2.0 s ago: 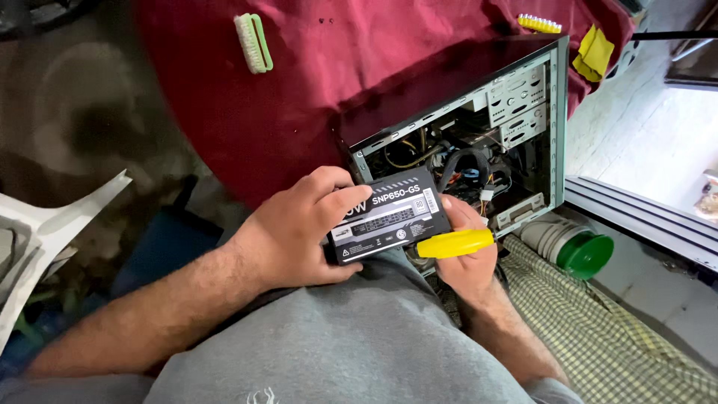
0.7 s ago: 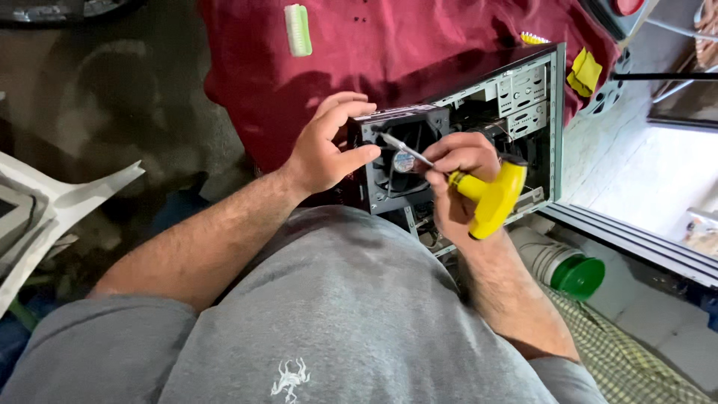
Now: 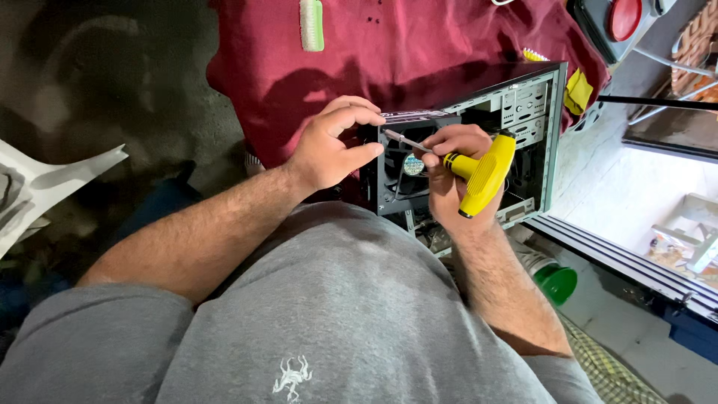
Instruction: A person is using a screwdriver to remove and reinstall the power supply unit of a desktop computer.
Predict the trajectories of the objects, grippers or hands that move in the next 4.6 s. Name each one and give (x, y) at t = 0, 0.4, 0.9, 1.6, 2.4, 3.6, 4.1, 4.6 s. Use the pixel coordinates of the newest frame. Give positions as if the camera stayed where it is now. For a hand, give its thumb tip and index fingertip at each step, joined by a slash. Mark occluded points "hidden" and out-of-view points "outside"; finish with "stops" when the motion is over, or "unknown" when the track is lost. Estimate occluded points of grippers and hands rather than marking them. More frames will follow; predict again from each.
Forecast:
black power supply unit: (408, 165) (409, 165) (405, 170) (408, 179) (407, 181) (412, 181) (422, 177) (433, 184)
yellow T-handle screwdriver: (476, 172) (473, 170) (443, 170) (447, 167) (450, 151) (460, 137) (526, 174) (532, 235)
left hand: (381, 146)/(382, 120) (381, 145)/(382, 121) (385, 135)/(395, 128) (393, 137)/(400, 133) (390, 133)/(396, 127) (383, 138)/(393, 126) (383, 133)/(384, 134) (369, 125)/(368, 128)
right hand: (431, 150)/(440, 149) (429, 153)/(436, 150) (409, 150)/(421, 132) (402, 157)/(403, 142) (407, 149)/(402, 140) (414, 138)/(428, 107) (468, 163)/(483, 147) (484, 223)/(506, 213)

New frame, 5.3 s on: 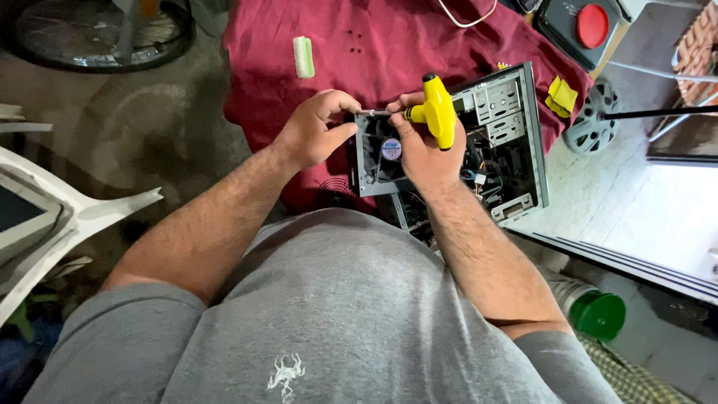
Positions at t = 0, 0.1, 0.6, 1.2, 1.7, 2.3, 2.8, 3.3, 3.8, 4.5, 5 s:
yellow T-handle screwdriver: (431, 113) (429, 112) (425, 112) (396, 101) (398, 95) (412, 97) (414, 104) (488, 141) (503, 229) (572, 216) (536, 168)
left hand: (355, 127)/(360, 109) (355, 126)/(361, 111) (356, 125)/(361, 112) (359, 117)/(368, 112) (361, 118)/(367, 112) (359, 118)/(363, 109) (357, 118)/(358, 115) (362, 112)/(347, 121) (298, 141)/(290, 139) (310, 145)/(306, 141) (367, 191)/(346, 171)
right hand: (395, 114)/(404, 100) (393, 114)/(401, 99) (389, 116)/(395, 100) (371, 110)/(374, 83) (368, 107)/(369, 96) (365, 112)/(379, 98) (380, 111)/(387, 91) (435, 140)/(453, 119) (486, 244)/(492, 230) (555, 226)/(563, 224) (523, 179)/(518, 178)

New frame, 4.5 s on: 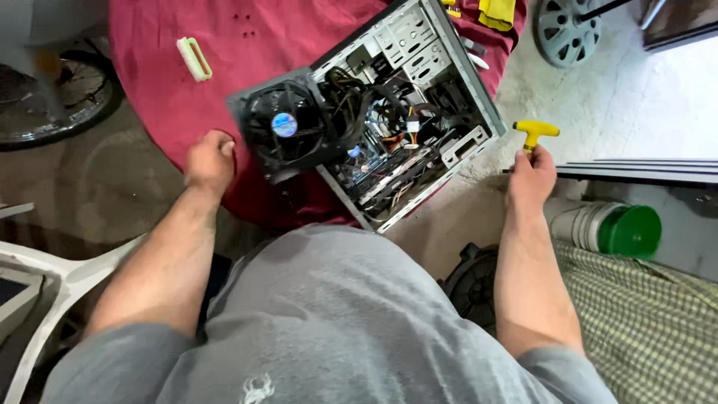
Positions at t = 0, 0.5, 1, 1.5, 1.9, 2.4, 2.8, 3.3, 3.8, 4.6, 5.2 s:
black power supply unit: (285, 125) (278, 126) (275, 128) (277, 124) (270, 123) (257, 111) (229, 82) (219, 66) (220, 65) (222, 72) (263, 114)
yellow T-handle screwdriver: (534, 134) (488, 94) (487, 100) hidden hidden hidden hidden hidden hidden hidden hidden
left hand: (234, 146)/(231, 143) (292, 176)/(265, 162) (298, 170)/(273, 160) (294, 171)/(270, 164) (284, 180)/(223, 117) (257, 152)/(253, 97) (234, 133)/(248, 90) (229, 136)/(249, 88) (217, 129)/(253, 81) (231, 125)/(231, 70) (248, 126)/(237, 84)
right hand: (519, 150)/(528, 145) (478, 111)/(473, 111) (490, 115)/(489, 113) (465, 111)/(471, 97) (317, 171)/(266, 90) (321, 173)/(253, 97) (305, 167)/(244, 89) (270, 127)/(238, 88) (277, 124)/(246, 99) (283, 158)/(263, 112) (301, 164)/(296, 137)

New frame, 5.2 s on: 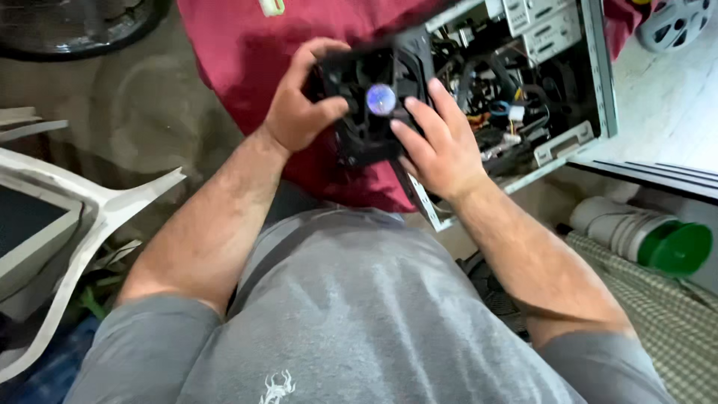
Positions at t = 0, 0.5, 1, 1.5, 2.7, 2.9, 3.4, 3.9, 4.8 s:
black power supply unit: (378, 101) (377, 98) (381, 89) (400, 88) (400, 91) (400, 88) (405, 92) (405, 84) (413, 78)
left hand: (346, 106)/(341, 51) (349, 100)/(328, 47) (356, 67)/(343, 44) (373, 40)/(375, 52) (385, 46)/(382, 56) (382, 42)/(376, 52) (383, 48)/(381, 56) (376, 72)/(364, 35) (376, 142)/(335, 5)
right hand: (397, 158)/(396, 124) (392, 148)/(419, 126) (399, 139)/(421, 102) (400, 132)/(436, 96) (395, 132)/(442, 80) (399, 140)/(435, 79) (400, 141)/(445, 84) (412, 125)/(438, 94) (432, 110)/(459, 85)

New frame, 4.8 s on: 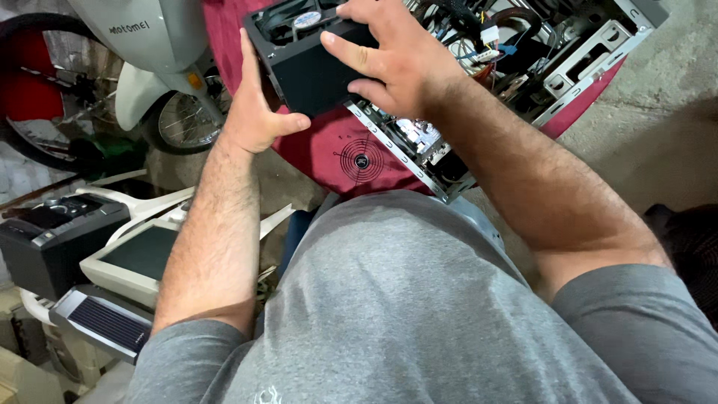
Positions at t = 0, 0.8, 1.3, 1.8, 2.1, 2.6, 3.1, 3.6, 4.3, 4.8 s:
black power supply unit: (312, 54) (317, 50) (317, 48) (325, 82) (335, 94) (349, 94) (335, 86) (320, 90) (334, 87) (326, 83)
left hand: (310, 120)/(240, 29) (320, 118)/(239, 25) (317, 123)/(238, 22) (290, 81)/(286, 70) (304, 99)/(294, 85) (315, 96)/(309, 80) (305, 89)/(297, 68) (304, 102)/(294, 64) (279, 104)/(309, 82) (268, 103)/(305, 77)
right hand: (349, 74)/(328, 41) (351, 73)/(336, 35) (349, 87)/(340, 28) (367, 104)/(353, 103) (379, 120)/(368, 119) (388, 122)/(372, 117) (376, 113)/(360, 100) (322, 160)/(343, 62) (343, 173)/(389, 68) (331, 170)/(379, 63)

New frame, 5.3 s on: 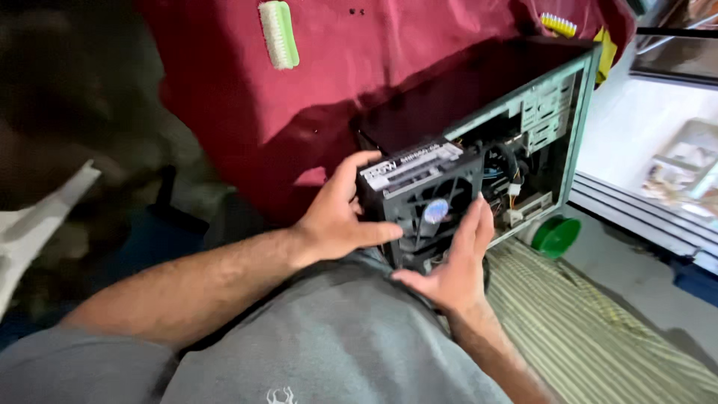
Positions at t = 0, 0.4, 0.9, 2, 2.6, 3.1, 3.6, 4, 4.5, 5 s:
black power supply unit: (423, 202) (438, 215) (439, 217) (437, 220) (437, 219) (438, 218) stops
left hand: (400, 234)/(381, 157) (406, 219)/(393, 167) (406, 210)/(394, 168) (299, 165)/(295, 162) (294, 161)/(292, 160) (319, 142)/(314, 138) (291, 165)/(289, 165) (330, 172)/(331, 172) (405, 217)/(410, 213) (399, 214)/(400, 214)
right hand: (391, 284)/(482, 204) (403, 277)/(491, 208) (408, 282)/(482, 211) (398, 273)/(479, 209) stops

